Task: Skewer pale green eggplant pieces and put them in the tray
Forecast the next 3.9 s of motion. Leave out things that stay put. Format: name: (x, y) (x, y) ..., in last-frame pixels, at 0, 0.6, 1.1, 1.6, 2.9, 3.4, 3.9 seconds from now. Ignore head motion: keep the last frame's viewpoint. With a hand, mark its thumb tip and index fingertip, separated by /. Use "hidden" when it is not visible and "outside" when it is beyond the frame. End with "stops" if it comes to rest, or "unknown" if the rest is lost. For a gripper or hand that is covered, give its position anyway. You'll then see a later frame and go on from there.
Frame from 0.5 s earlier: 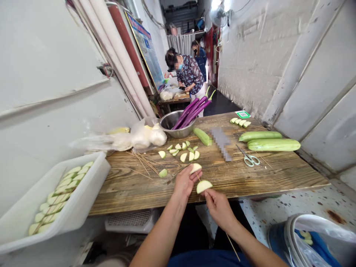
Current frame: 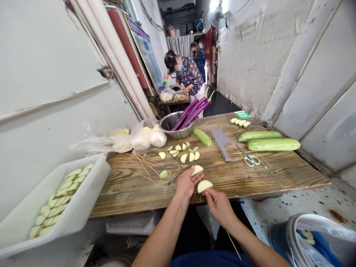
pale green half-moon eggplant slice: (197, 170) (201, 172) (199, 170) (199, 173) (201, 172) (196, 177) (197, 178)
pale green half-moon eggplant slice: (184, 158) (184, 158) (184, 158) (184, 158) (186, 161) (189, 163) (191, 164)
left hand: (194, 168)/(194, 167) (198, 169)/(199, 169) (194, 165)/(199, 166) (197, 166)/(200, 168) (185, 160)/(186, 160) (187, 162)/(188, 162) (188, 163)/(189, 163)
right hand: (207, 192)/(203, 200) (207, 189)/(202, 195) (206, 186)/(202, 193) (204, 188)/(202, 195) (208, 186)/(205, 193) (204, 191)/(200, 196) (204, 191)/(202, 198)

